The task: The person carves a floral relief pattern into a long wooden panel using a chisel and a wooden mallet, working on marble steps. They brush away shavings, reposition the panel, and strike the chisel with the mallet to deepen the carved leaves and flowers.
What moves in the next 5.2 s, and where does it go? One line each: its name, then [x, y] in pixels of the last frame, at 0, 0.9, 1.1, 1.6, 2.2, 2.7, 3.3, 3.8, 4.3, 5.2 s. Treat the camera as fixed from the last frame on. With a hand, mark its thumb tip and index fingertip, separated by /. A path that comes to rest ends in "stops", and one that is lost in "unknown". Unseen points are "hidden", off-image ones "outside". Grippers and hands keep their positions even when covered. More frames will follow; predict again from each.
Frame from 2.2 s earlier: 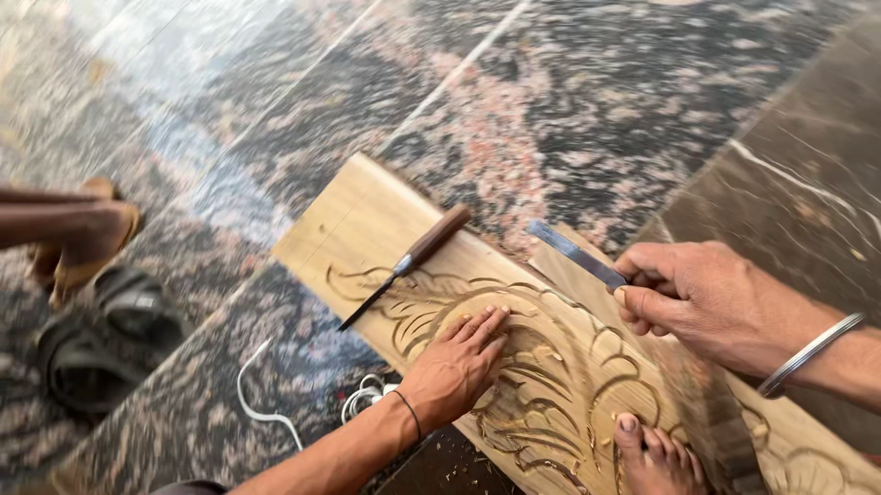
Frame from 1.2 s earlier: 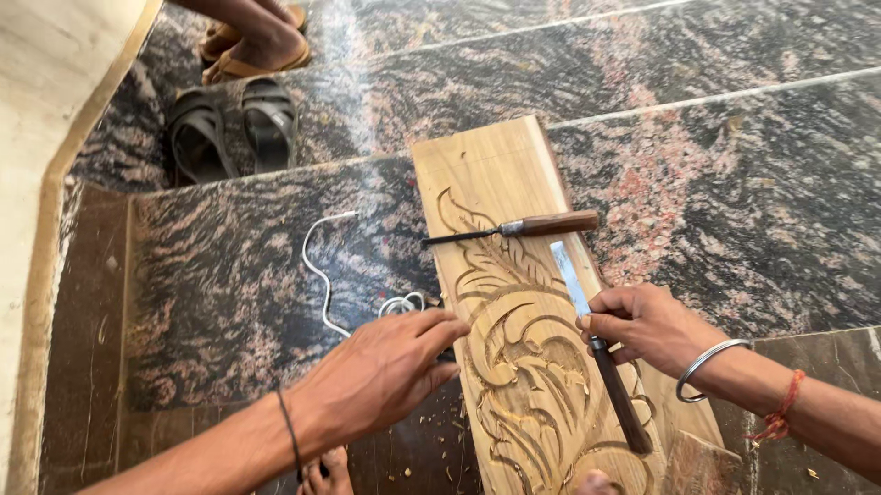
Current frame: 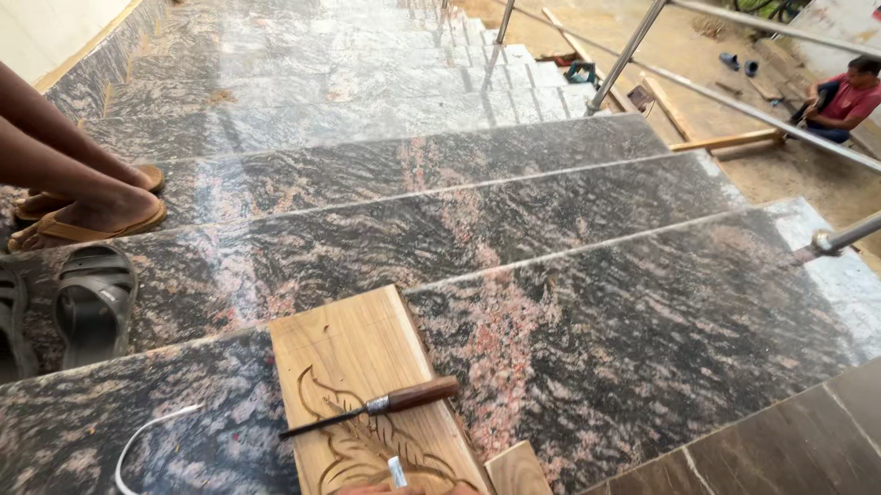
wide flat chisel with wooden handle: [399, 477] outside outside stops
narrow dark-bladed chisel with wooden handle: [374, 406] [374, 406] [374, 406] [388, 404] [413, 362] [365, 414] [351, 443] [342, 451] [343, 452] [342, 458]
left hand: outside/[420, 484] outside outside [403, 392]/[400, 369] [428, 359]/[420, 337] [365, 356]/[373, 386] [353, 390]/[357, 404] [335, 402]/[331, 421] [333, 404]/[333, 421] [345, 407]/[346, 428]
right hand: outside [456, 493]/outside [465, 492]/outside outside outside outside [532, 481]/[557, 460] outside/[544, 456] outside/[541, 455] outside/[551, 463]

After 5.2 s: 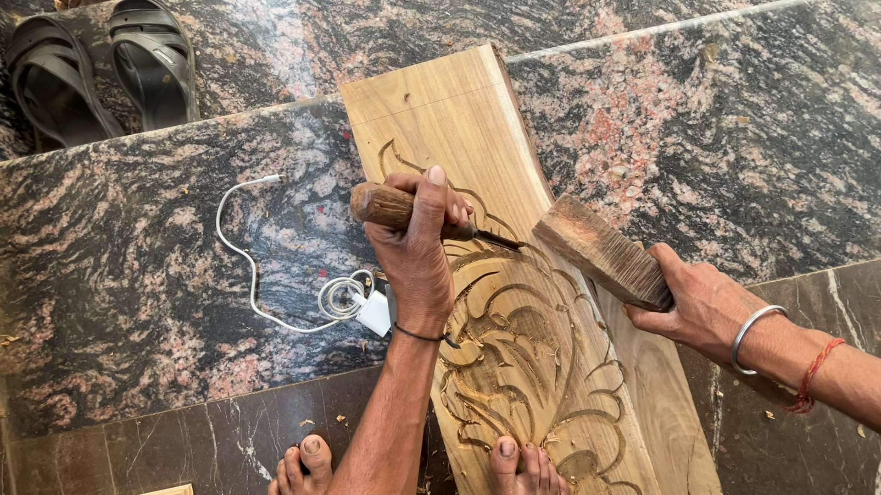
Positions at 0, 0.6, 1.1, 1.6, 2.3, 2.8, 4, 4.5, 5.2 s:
narrow dark-bladed chisel with wooden handle: [438, 223] [440, 224] [452, 222] [462, 211] [441, 216] [440, 217] [481, 195] [493, 178] [511, 166]
wooden block mallet: [654, 289] [655, 287] [660, 207] [554, 44] [508, 97] [431, 34] [561, 30] [589, 32] [630, 36]
left hand: [436, 173]/[437, 199] [437, 177]/[438, 200] [474, 183]/[477, 202] [485, 168]/[487, 187] [438, 170]/[444, 200] [433, 168]/[437, 196] [501, 152]/[500, 175] [520, 130]/[514, 152] [545, 120]/[533, 142]
right hand: [627, 316]/[658, 270] [627, 319]/[661, 276] [642, 242]/[633, 174] [516, 374]/[531, 370] [500, 437]/[510, 440] [507, 438]/[515, 442] [503, 444]/[512, 443] stops

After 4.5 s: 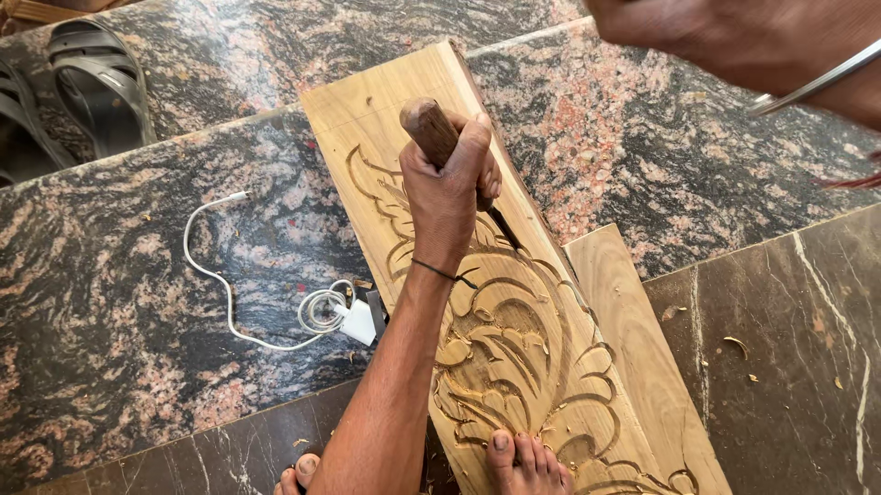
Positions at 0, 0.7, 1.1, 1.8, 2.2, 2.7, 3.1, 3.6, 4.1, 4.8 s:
narrow dark-bladed chisel with wooden handle: [461, 172] [478, 159] [515, 149] [496, 191] [475, 205] [460, 217] [459, 264] [460, 261] [464, 255] [475, 225]
wooden block mallet: [544, 20] [583, 21] [620, 10] [693, 33] [687, 60] [661, 104] [527, 129] [561, 126] [584, 116] [571, 68]
left hand: [482, 122]/[479, 144] [506, 110]/[497, 133] [555, 99]/[540, 120] [517, 134]/[509, 166] [482, 148]/[479, 179] [454, 168]/[454, 194] [446, 227]/[449, 247] [451, 226]/[463, 258] [456, 212]/[461, 237] [474, 176]/[476, 204]
right hand: [498, 435]/[504, 431] [497, 436]/[506, 435] [491, 431]/[504, 435] [490, 428]/[500, 433] [491, 427]/[501, 431] [490, 426]/[501, 428] [492, 415]/[504, 417] [493, 419]/[505, 422] stops

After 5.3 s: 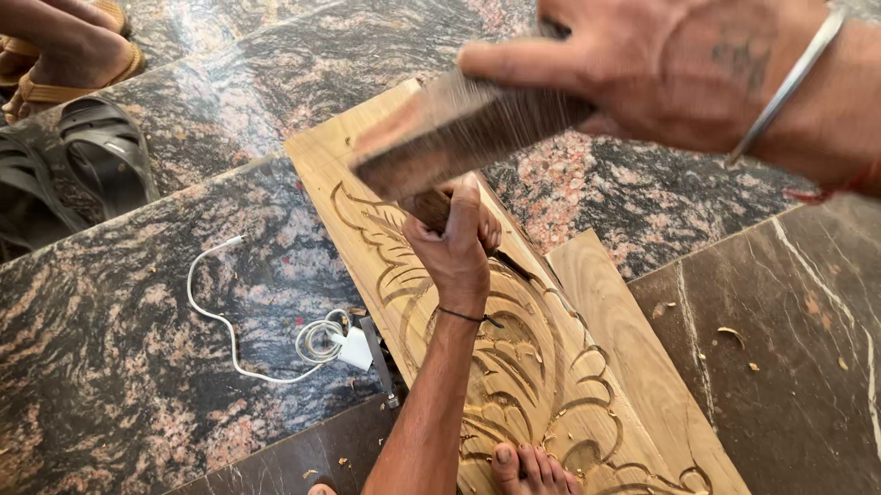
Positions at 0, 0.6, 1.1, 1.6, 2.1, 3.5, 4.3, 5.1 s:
narrow dark-bladed chisel with wooden handle: [465, 231] [470, 222] [513, 195] [519, 191] [524, 187] [469, 157] [495, 164] [492, 169]
wooden block mallet: [551, 89] [589, 84] [662, 53] outside [656, 18] hidden [718, 54] [661, 50]
left hand: [468, 189]/[468, 204] [478, 175]/[476, 195] [543, 152]/[538, 179] [546, 143]/[543, 162] [555, 137]/[545, 159] [499, 105]/[492, 129] [537, 124]/[523, 154] [529, 114]/[513, 148]

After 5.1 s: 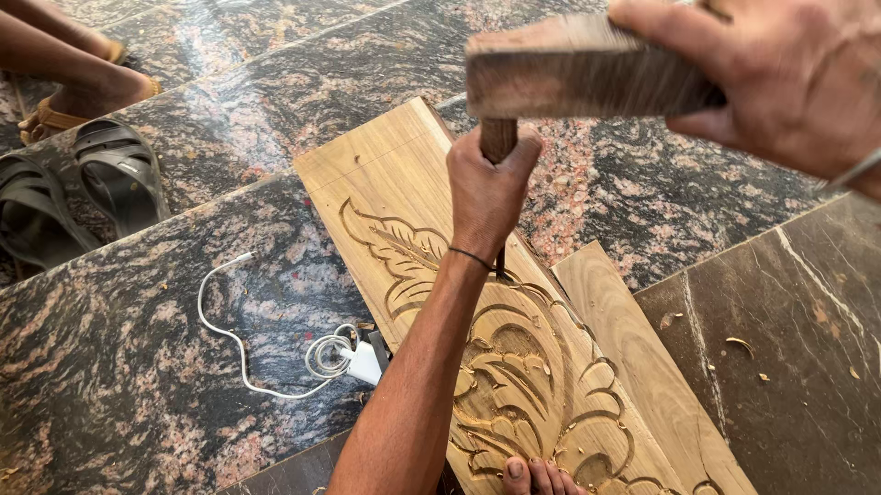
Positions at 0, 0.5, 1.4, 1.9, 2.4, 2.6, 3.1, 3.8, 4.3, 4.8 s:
narrow dark-bladed chisel with wooden handle: [498, 186] [467, 197] [538, 210] [544, 210] [575, 199] [600, 192] [600, 190] [508, 208] [522, 222] [513, 183]
wooden block mallet: [661, 71] [619, 68] [747, 119] [736, 115] [836, 70] [845, 81] [778, 110] [777, 110] outside outside
left hand: [534, 133]/[518, 165] [483, 140]/[478, 174] [581, 169]/[562, 202] [588, 172]/[567, 203] [630, 166]/[606, 189] [650, 170]/[613, 194] [649, 177]/[619, 195] [527, 149]/[526, 176] [537, 157]/[536, 189] [517, 109]/[519, 132]
right hand: [609, 215]/[629, 173] [617, 121]/[606, 26] [673, 158]/[728, 41] [670, 162]/[719, 37] [729, 126]/[779, 68] [766, 125]/[809, 49] [776, 165]/[770, 62] [749, 169]/[771, 53] [871, 278]/outside [711, 79]/outside

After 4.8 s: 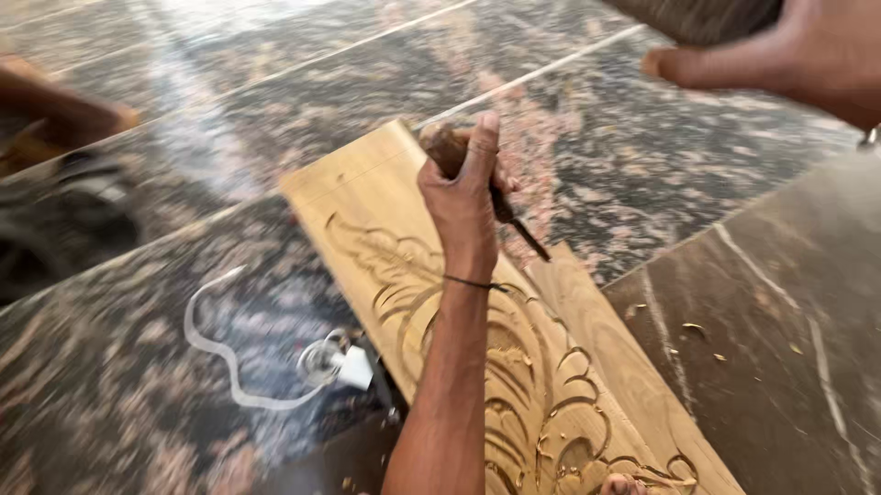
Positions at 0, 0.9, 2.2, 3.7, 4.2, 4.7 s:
narrow dark-bladed chisel with wooden handle: [485, 191] [467, 353] [482, 351] [469, 376] [471, 347] [474, 305]
wooden block mallet: [716, 16] [549, 179] [561, 229] [569, 238] [538, 257] [561, 167]
left hand: [483, 128]/[486, 147] [442, 326]/[458, 343] [473, 323]/[485, 333] [466, 352]/[453, 352] [458, 327]/[465, 331] [469, 271]/[478, 300]
right hand: [634, 98]/[659, 8] [535, 217]/[539, 175] [550, 272]/[494, 190] [512, 286]/[456, 303] [498, 259]/[441, 267] [523, 196]/[471, 161]

